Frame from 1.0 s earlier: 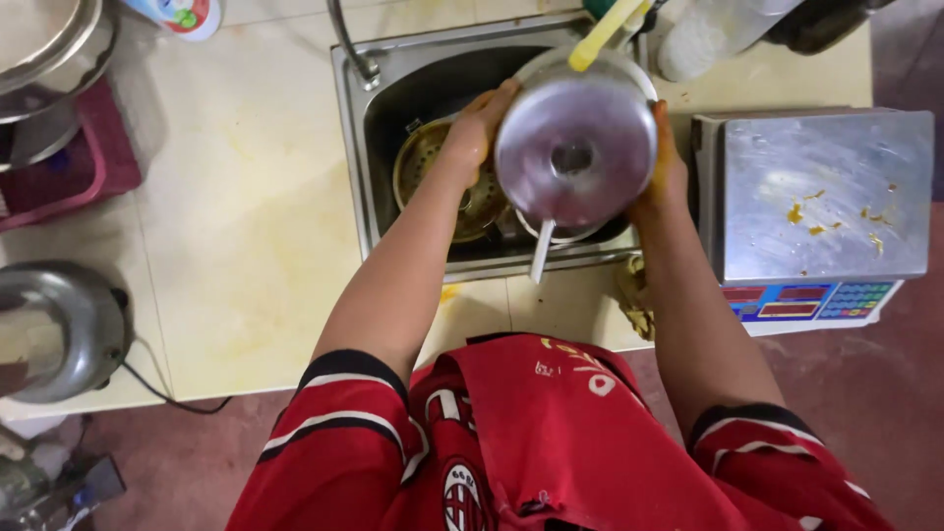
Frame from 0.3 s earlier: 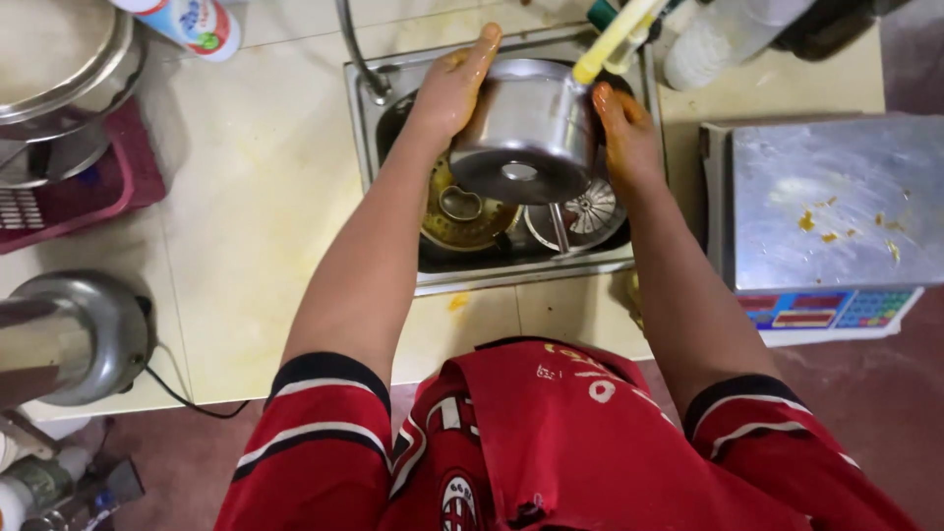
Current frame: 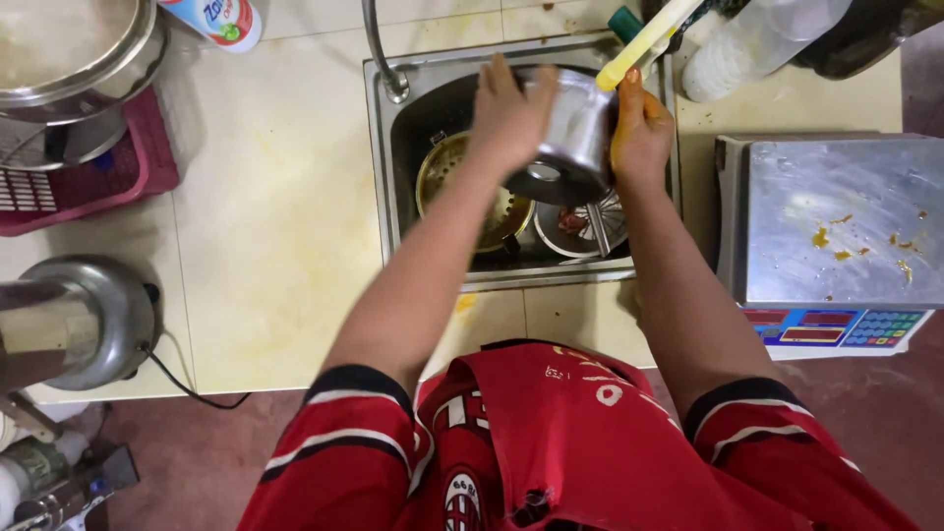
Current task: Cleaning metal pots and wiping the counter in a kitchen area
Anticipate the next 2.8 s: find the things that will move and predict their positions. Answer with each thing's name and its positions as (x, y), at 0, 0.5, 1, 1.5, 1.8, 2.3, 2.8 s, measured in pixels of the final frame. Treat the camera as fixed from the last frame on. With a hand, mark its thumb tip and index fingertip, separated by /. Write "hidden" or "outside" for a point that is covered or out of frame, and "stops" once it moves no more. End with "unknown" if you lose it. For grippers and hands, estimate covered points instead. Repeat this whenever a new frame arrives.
steel juicer bowl with spout: (558, 133) (567, 139) (509, 124) (545, 147) (583, 154) (569, 134) (547, 139)
left hand: (552, 63)/(494, 51) (584, 86)/(510, 79) (407, 88)/(460, 91) (457, 125)/(511, 146) (509, 136)/(515, 141) (481, 128)/(494, 115) (459, 106)/(489, 121)
right hand: (631, 75)/(628, 123) (653, 89)/(641, 121) (603, 55)/(562, 86) (615, 105)/(613, 57) (682, 110)/(687, 89) (633, 127)/(636, 123) (611, 156)/(603, 159)

